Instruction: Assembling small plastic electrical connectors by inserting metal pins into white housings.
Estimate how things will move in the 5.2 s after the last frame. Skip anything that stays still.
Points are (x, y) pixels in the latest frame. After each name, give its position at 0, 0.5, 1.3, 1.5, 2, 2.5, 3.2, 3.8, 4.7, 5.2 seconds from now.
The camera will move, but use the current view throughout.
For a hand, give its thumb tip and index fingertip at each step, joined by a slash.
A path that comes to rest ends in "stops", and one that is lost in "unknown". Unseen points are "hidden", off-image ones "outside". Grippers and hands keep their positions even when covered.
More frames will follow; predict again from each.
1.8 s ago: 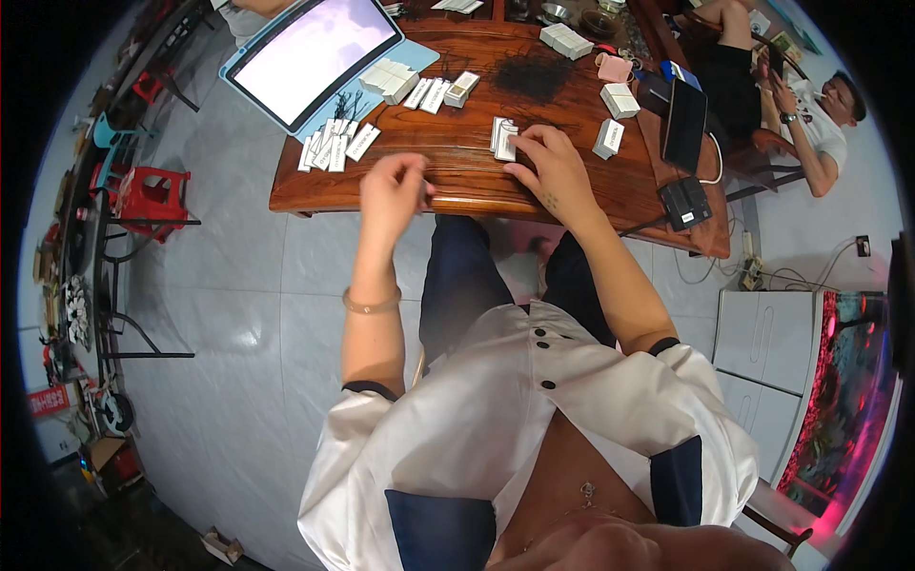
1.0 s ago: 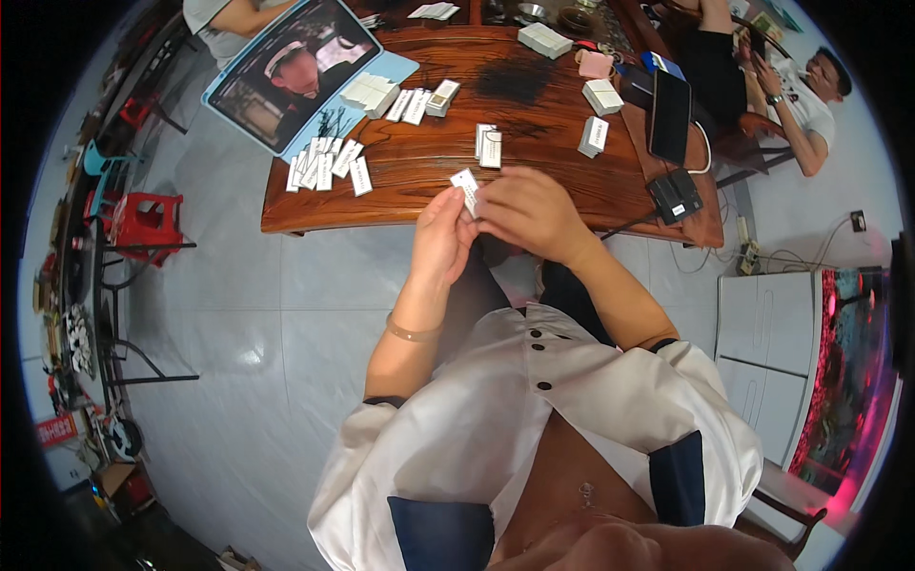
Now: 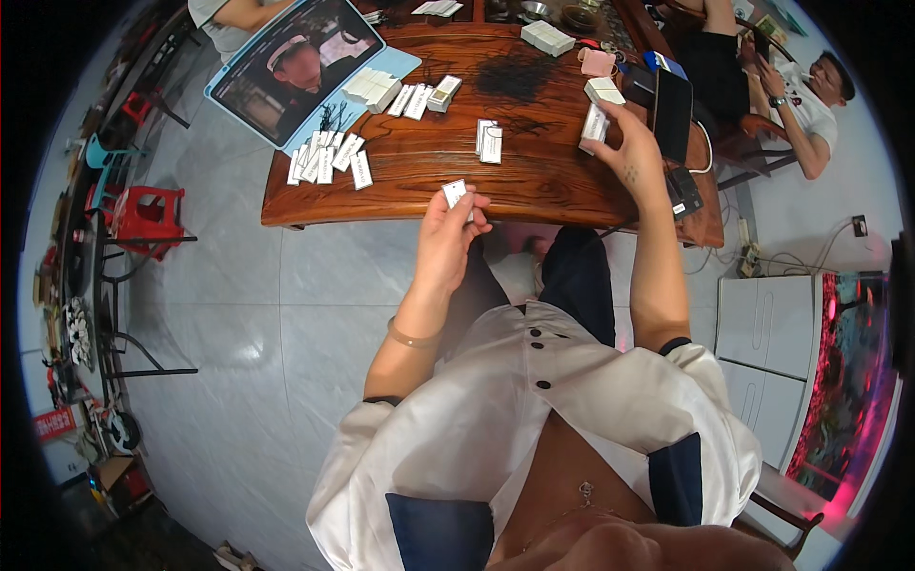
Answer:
white paper hang tag: (457, 198) (469, 213) (464, 207) hidden hidden hidden hidden hidden hidden hidden
white printed brand tag: (595, 126) (500, 206) (476, 212) (470, 215) (475, 217) (470, 219) (448, 209) (433, 207) (428, 206) (447, 203)
black tag string: hidden hidden hidden hidden hidden hidden (534, 124) (544, 130) (481, 193) (469, 197)
left hand: (466, 196)/(472, 187) (492, 215)/(481, 197) (482, 205)/(493, 194) (482, 204)/(499, 203) (478, 204)/(496, 203) (473, 206)/(491, 206) (466, 204)/(466, 204) (459, 203)/(451, 197) (461, 199)/(444, 194) (464, 198)/(466, 197)
right hand: (586, 147)/(600, 107) (504, 212)/(500, 184) (494, 238)/(478, 190) (493, 238)/(473, 193) (491, 238)/(479, 189) (489, 238)/(478, 187) (545, 124)/(548, 121) (560, 134)/(562, 121) (508, 203)/(501, 179) (480, 208)/(487, 200)

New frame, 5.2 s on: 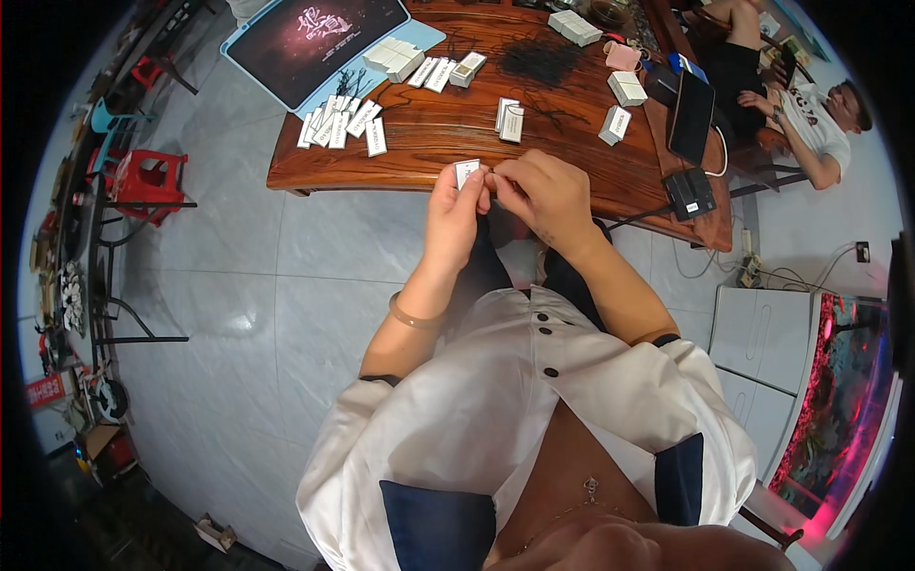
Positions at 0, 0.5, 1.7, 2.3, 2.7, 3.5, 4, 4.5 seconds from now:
white printed brand tag: (466, 174) (474, 177) (488, 188) (488, 201) (496, 204) (499, 201) stops
black tag string: (488, 171) (484, 171) (505, 179) (509, 191) (536, 175) (541, 160) (526, 175) (511, 203)
left hand: (482, 173)/(484, 172) (482, 179)/(484, 170) (494, 189)/(499, 183) (502, 199)/(506, 189) (513, 204)/(515, 192) (512, 202)/(516, 195) (500, 197)/(501, 189) (501, 200)/(502, 191)
right hand: (499, 183)/(507, 176) (485, 182)/(495, 176) (519, 171)/(511, 160) (518, 185)/(513, 179) (563, 149)/(561, 144) (553, 153)/(534, 146) (523, 185)/(519, 181) (518, 221)/(522, 212)

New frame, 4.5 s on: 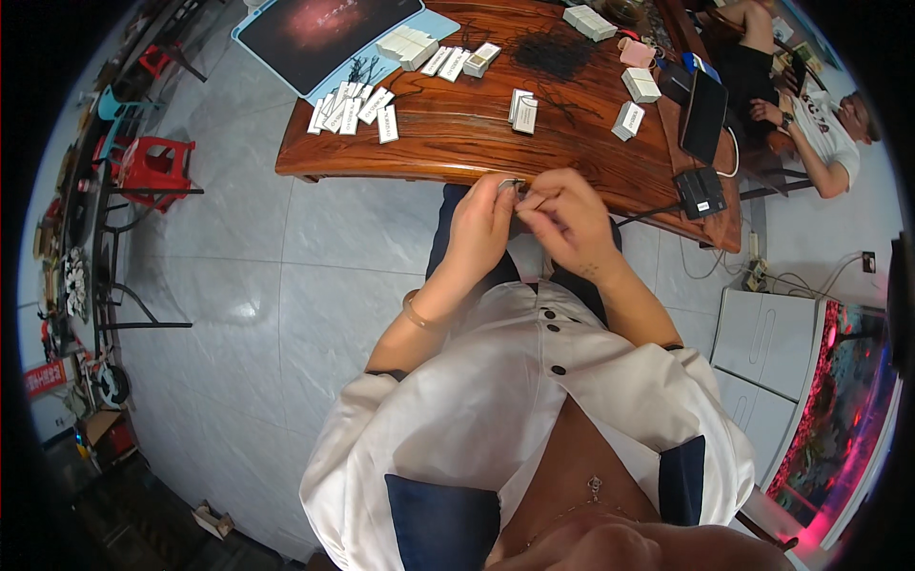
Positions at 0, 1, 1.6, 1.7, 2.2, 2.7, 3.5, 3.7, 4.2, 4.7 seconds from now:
white printed brand tag: (508, 186) (521, 197) (523, 198) (522, 198) (515, 195) (522, 199) (534, 216) (533, 223) (535, 218) hidden
black tag string: (522, 194) (553, 165) (551, 169) (551, 167) (542, 173) (540, 173) (550, 190) (555, 187) (555, 202) (547, 188)
left hand: (511, 191)/(513, 182) (524, 203)/(533, 190) (527, 204)/(533, 194) (527, 204)/(532, 195) (521, 200)/(520, 193) (525, 205)/(528, 189) (539, 211)/(546, 204) (541, 206)/(550, 205) (540, 215)/(548, 215) (545, 209)/(542, 188)
right hand: (529, 212)/(533, 203) (578, 132)/(559, 133) (555, 162)/(532, 161) (548, 171)/(531, 164) (535, 183)/(534, 186) (542, 179)/(534, 174) (561, 178)/(548, 171) (578, 161)/(561, 159) (595, 163)/(580, 159) (558, 183)/(548, 170)

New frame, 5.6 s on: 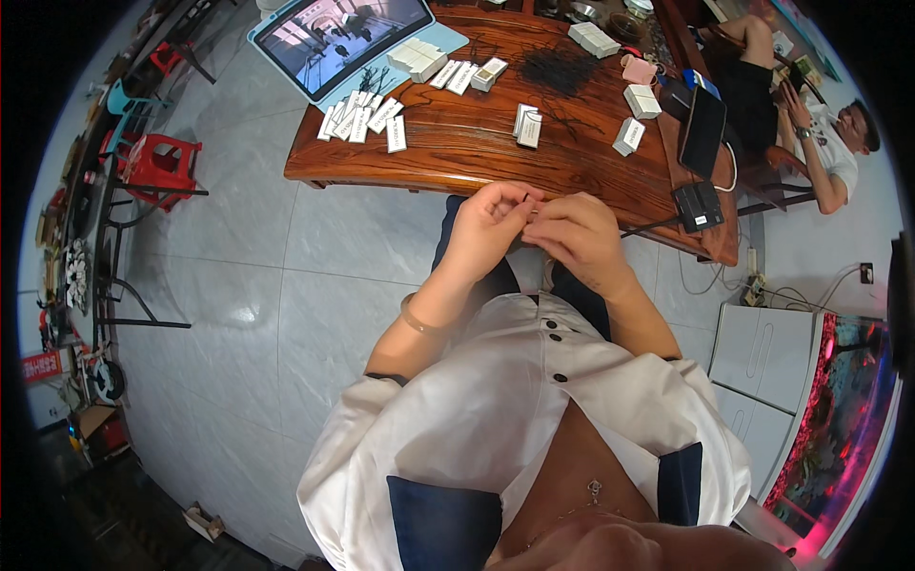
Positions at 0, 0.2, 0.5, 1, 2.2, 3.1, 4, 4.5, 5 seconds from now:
white printed brand tag: hidden hidden hidden hidden hidden (530, 213) (516, 218) (509, 221) (407, 134)
black tag string: (530, 204) (534, 228) (549, 235) (540, 205) (547, 187) (544, 184) (549, 194) (524, 197) (417, 97)
left hand: (528, 202)/(533, 199) (533, 212)/(538, 208) (543, 229)/(552, 226) (529, 208)/(535, 202) (534, 201)/(538, 195) (525, 196)/(535, 193) (526, 211)/(532, 211) (509, 212)/(510, 209) (435, 135)/(423, 116)
right hand: (535, 240)/(535, 229) (546, 229)/(549, 217) (554, 238)/(560, 215) (546, 216)/(547, 199) (560, 181)/(557, 174) (560, 160)/(548, 162) (538, 204)/(535, 199) (529, 195)/(527, 192) (530, 154)/(536, 126)

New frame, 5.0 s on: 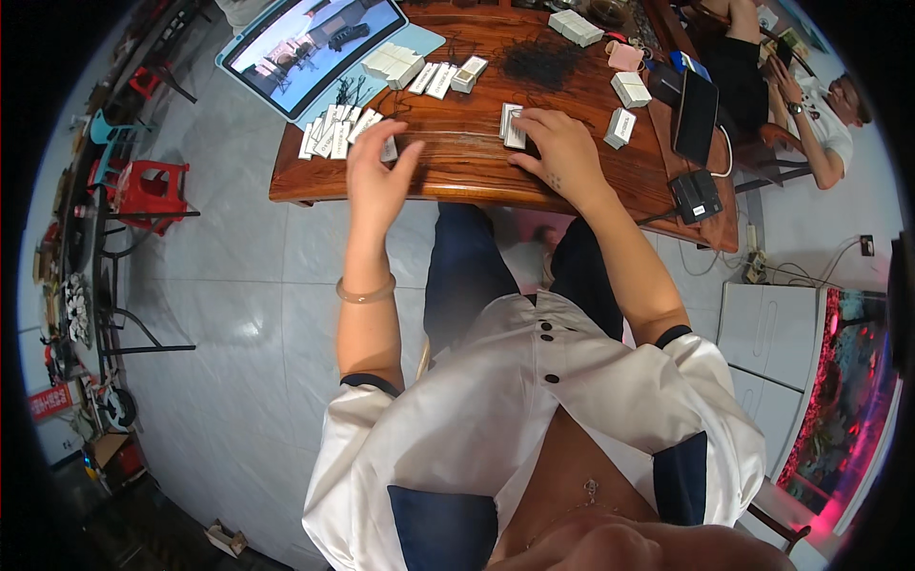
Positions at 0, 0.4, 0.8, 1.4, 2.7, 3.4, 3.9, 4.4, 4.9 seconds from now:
white paper hang tag: (515, 128) (514, 148) (519, 142) (481, 187) (495, 211) hidden hidden hidden hidden
white printed brand tag: (623, 127) (623, 127) (623, 127) (620, 127) (525, 208) (495, 203) (495, 207) (498, 215) (503, 208)
left hand: (416, 146)/(402, 127) (469, 175)/(465, 157) (496, 182)/(496, 163) (479, 175)/(498, 171) (525, 217)/(514, 197) (512, 201)/(521, 189) (511, 204)/(525, 199) stops
right hand: (517, 156)/(521, 125) (515, 167)/(517, 140) (512, 161)/(529, 133) (596, 147)/(612, 126) (531, 207)/(532, 201) (515, 239)/(504, 189) (514, 238)/(501, 195) (519, 237)/(501, 200) (518, 232)/(506, 188)

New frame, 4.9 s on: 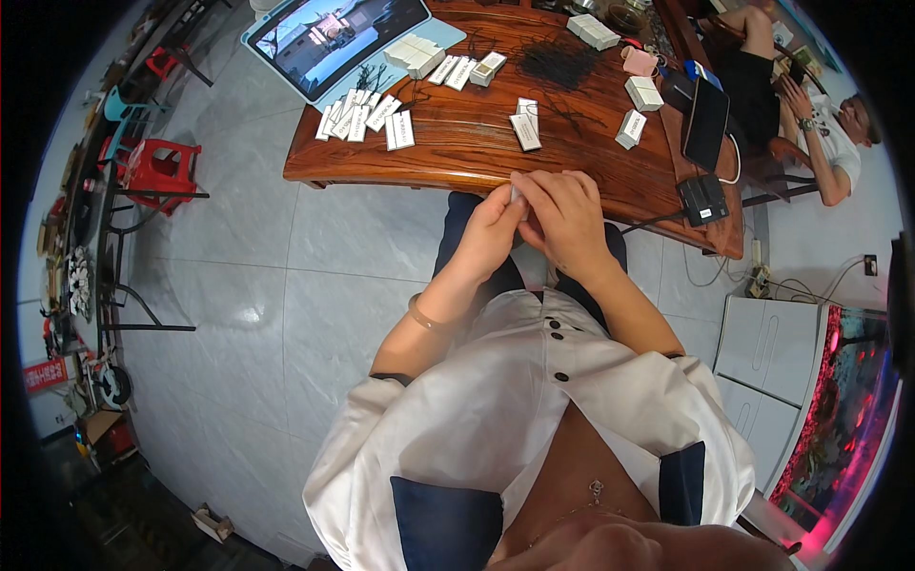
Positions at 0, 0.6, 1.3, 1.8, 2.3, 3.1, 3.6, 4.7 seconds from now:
white printed brand tag: (516, 197) (512, 196) (493, 189) (472, 177) (476, 181) (492, 182) (500, 184) (506, 180)
black tag string: hidden (570, 119) (570, 119) (533, 174) (524, 195) (517, 187) (510, 182) (503, 176)
left hand: (523, 196)/(537, 196) (513, 189)/(530, 191) (502, 188)/(512, 190) (501, 176)/(488, 168) (507, 185)/(491, 176) (507, 181)/(509, 183) (505, 188)/(506, 182) (501, 187)/(500, 176)
right hand: (529, 221)/(521, 176) (520, 225)/(522, 165) (579, 127)/(589, 126) (565, 176)/(567, 167) (550, 196)/(549, 168) (531, 194)/(535, 186) (514, 190)/(520, 184) (512, 192)/(518, 184)

